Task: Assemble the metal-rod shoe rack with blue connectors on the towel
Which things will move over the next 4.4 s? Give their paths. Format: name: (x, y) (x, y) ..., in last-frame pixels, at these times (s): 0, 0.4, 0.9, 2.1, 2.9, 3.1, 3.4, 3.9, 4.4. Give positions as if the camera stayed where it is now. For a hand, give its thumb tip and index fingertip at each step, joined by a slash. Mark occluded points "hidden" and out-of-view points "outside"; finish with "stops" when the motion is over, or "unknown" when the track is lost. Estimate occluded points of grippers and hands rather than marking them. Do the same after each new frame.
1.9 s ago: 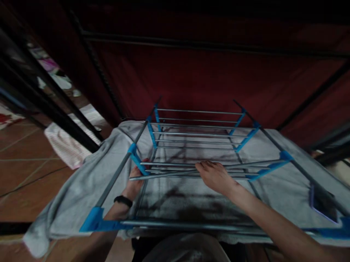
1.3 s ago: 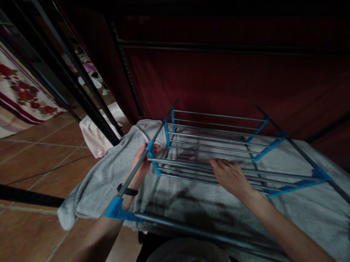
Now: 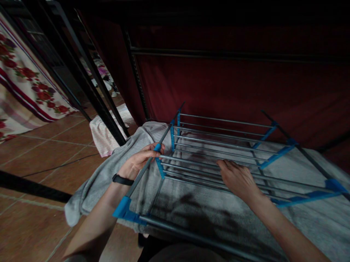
metal shoe rack with blue connectors: (224, 162) (224, 163) (222, 163) (222, 163) (221, 163) (221, 164) (220, 164) (220, 165) (217, 166)
metal rod: (228, 175) (228, 177) (227, 179) (227, 178) (227, 179) (228, 179) (227, 180) (227, 181) (225, 183)
left hand: (160, 157)/(164, 148) (161, 157)/(164, 149) (162, 146)/(164, 148) stops
right hand: (226, 169)/(220, 167) (196, 171)/(190, 160) (164, 159)/(161, 152) (165, 160)/(161, 157) (164, 159)/(162, 156) (164, 159)/(163, 155) (163, 160)/(166, 158) stops

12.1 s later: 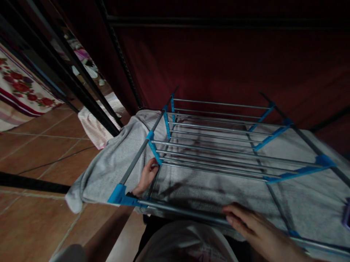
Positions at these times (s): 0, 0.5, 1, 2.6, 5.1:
left hand: (158, 167)/(160, 162) (162, 162)/(162, 159) (163, 162)/(163, 158) (149, 134)/(152, 141) (143, 167)/(148, 172)
right hand: (231, 221)/(221, 213) (226, 225)/(217, 215) (225, 225)/(217, 213) (343, 184)/(340, 183) (214, 210)/(206, 200)

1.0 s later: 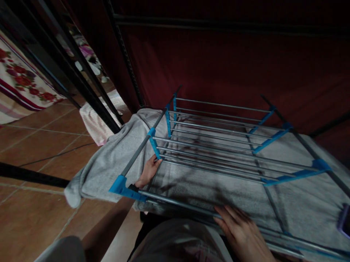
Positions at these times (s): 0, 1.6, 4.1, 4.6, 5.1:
metal shoe rack with blue connectors: (218, 151) (216, 149) (216, 154) (220, 159) (219, 159)
metal rod: (221, 224) (219, 222) (223, 216) (225, 224) (224, 224)
left hand: (162, 160)/(163, 157) (149, 132)/(153, 139) (142, 164)/(147, 169) (138, 172)/(149, 182) (138, 172)/(146, 183)
right hand: (221, 224)/(214, 212) (338, 188)/(335, 188) (211, 209)/(204, 199) (231, 248)/(213, 232) (226, 241)/(215, 227)

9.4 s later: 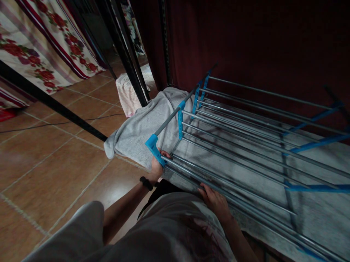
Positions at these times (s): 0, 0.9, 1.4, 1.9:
right hand: (201, 192)/(201, 186) (201, 192)/(198, 186) (200, 192)/(196, 184) (197, 186)/(195, 177)

